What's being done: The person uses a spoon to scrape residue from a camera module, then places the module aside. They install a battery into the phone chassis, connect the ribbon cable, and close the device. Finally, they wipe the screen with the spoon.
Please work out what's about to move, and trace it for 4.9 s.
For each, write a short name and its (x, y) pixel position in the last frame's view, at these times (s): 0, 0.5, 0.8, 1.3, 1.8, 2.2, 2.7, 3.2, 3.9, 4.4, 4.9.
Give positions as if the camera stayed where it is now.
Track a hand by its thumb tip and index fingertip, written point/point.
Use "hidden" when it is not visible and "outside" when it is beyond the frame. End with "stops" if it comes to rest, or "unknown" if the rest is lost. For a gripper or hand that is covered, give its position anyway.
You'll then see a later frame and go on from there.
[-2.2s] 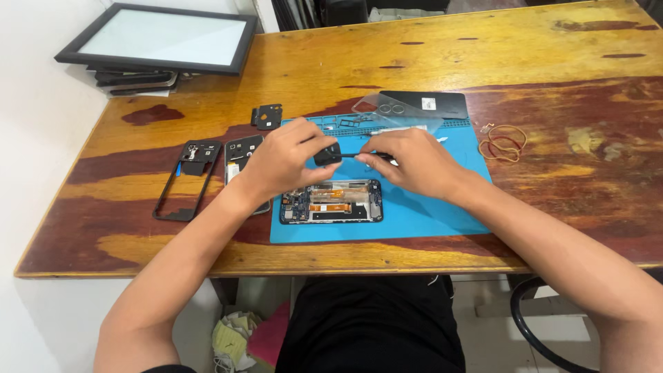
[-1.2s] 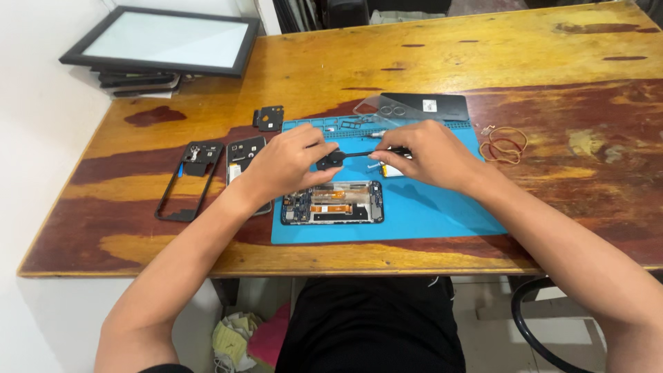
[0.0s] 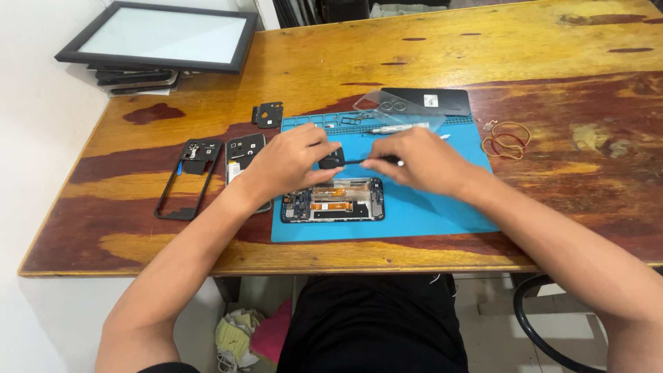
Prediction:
square camera module cover: (331, 157) (335, 159) (334, 158) (332, 158) (335, 154) (337, 155) (336, 152) (341, 152) (340, 150) (339, 143) (323, 135)
small black brush (spoon-shaped tool): (363, 162) (367, 160) (369, 158) (374, 155) (370, 152) (374, 149) (369, 154) (369, 153) (370, 154) (375, 139) (362, 137)
left hand: (339, 172)/(336, 148) (342, 173)/(340, 151) (342, 174)/(338, 151) (340, 173)/(337, 150) (343, 169)/(338, 147) (343, 168)/(340, 144) (344, 166)/(341, 142) (348, 167)/(344, 145) (348, 167)/(346, 142) (347, 160)/(346, 139) (309, 130)/(337, 130)
right hand: (366, 169)/(374, 162) (373, 167)/(380, 160) (375, 166)/(384, 161) (380, 164)/(388, 157) (376, 162)/(384, 156) (379, 157)/(387, 150) (376, 162)/(387, 153) (375, 160)/(387, 154) (377, 161)/(388, 156) (380, 146)/(392, 140) (372, 148)/(376, 141)

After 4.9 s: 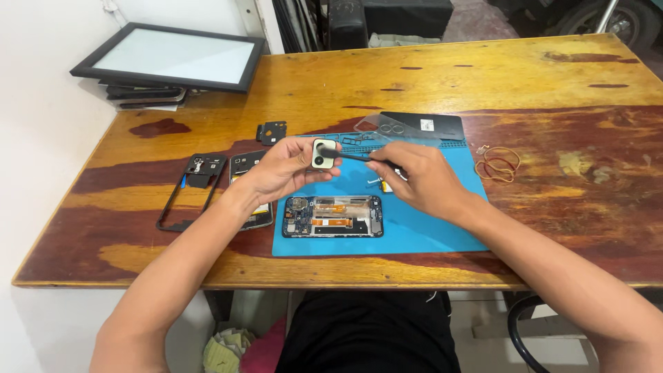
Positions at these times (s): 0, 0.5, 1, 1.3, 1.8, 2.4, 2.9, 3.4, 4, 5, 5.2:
square camera module cover: (323, 154) (321, 156) (322, 160) (323, 165) (324, 165) (321, 165) (321, 166) (327, 162) (328, 171) (321, 170) (330, 175)
small black brush (spoon-shaped tool): (360, 157) (359, 169) (356, 175) (358, 172) (360, 170) (357, 176) (357, 169) (368, 163) (362, 172) (361, 172) (356, 177)
left hand: (310, 148)/(337, 150) (306, 152)/(335, 151) (307, 156)/(335, 154) (307, 158)/(338, 160) (308, 160)/(339, 161) (305, 160)/(335, 161) (307, 162)/(336, 162) (325, 175)/(334, 159) (334, 184)/(334, 161) (329, 184)/(326, 159) (336, 188)/(336, 163)
right hand: (370, 168)/(374, 161) (370, 177)/(376, 172) (367, 182)/(372, 172) (368, 176)/(373, 169) (369, 176)/(374, 167) (367, 183)/(374, 176) (366, 176)/(374, 170) (377, 170)/(381, 164) (371, 179)/(373, 173) (370, 180)/(376, 176) (360, 185)/(366, 179)

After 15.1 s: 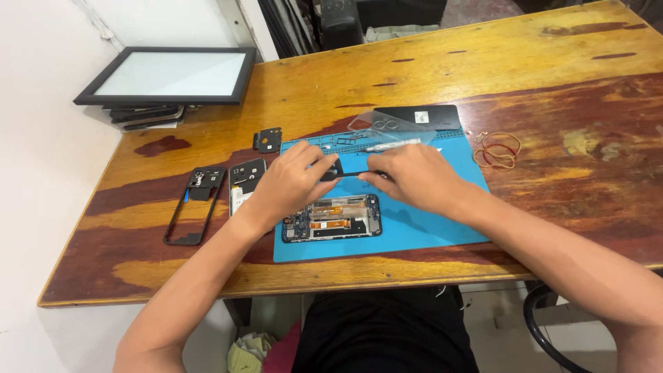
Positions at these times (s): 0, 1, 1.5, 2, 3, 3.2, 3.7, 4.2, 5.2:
square camera module cover: (330, 170) (301, 166) (289, 164) (290, 165) (236, 172) stops
small black brush (spoon-shaped tool): (357, 174) (391, 140) (388, 150) (385, 151) (380, 151) (381, 151) (381, 150) (384, 150) (387, 148)
left hand: (336, 182)/(335, 157) (309, 171)/(307, 161) (292, 152)/(294, 157) (300, 176)/(294, 157) (243, 180)/(236, 167) (247, 180)/(242, 165) (249, 181)/(247, 162) (247, 167)/(245, 150) (231, 185)/(188, 182)
right hand: (364, 179)/(378, 174) (393, 146)/(406, 142) (393, 157)/(403, 154) (390, 157)/(399, 154) (386, 156)/(393, 153) (386, 158)/(394, 153) (386, 156)/(395, 152) (389, 155)/(399, 153) (394, 153)/(405, 151)

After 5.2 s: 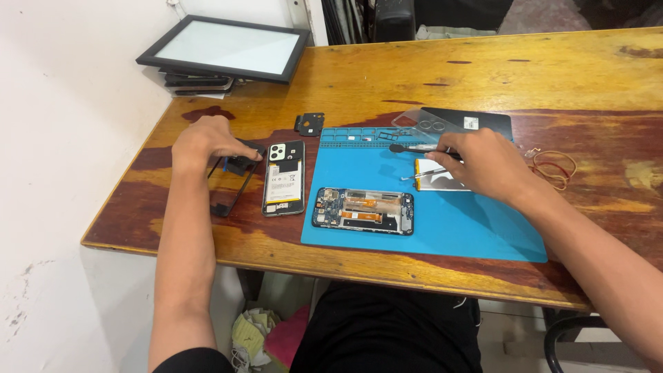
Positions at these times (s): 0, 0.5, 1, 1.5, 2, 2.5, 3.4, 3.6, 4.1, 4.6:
small black brush (spoon-shaped tool): (425, 150) (423, 151) (425, 152) (412, 161) (408, 161) (408, 161) (404, 155) (415, 159) (425, 168) (444, 159)
black phone mid-frame: (233, 179) (229, 167) (263, 151) (336, 152) (388, 134) (385, 158) (356, 133) (359, 135) stops
metal tweezers: (427, 173) (427, 173) (427, 173) (427, 173) (427, 173) (427, 173) hidden hidden (458, 205) hidden
left hand: (264, 163)/(224, 154) (248, 113)/(234, 130) (261, 96)/(260, 109) (309, 114)/(311, 120) (343, 132)/(331, 133) (363, 194)/(368, 135) (351, 153)/(340, 114) (349, 155)/(341, 123) (353, 158)/(353, 128) (355, 163)/(356, 140)
right hand: (431, 157)/(443, 156) (431, 158)/(441, 155) (432, 158)/(441, 156) (428, 168)/(429, 162) (403, 178)/(422, 118) (409, 207)/(409, 128) (454, 180)/(432, 150) (450, 159)/(436, 155) (444, 192)/(440, 165) (466, 168)/(457, 147)

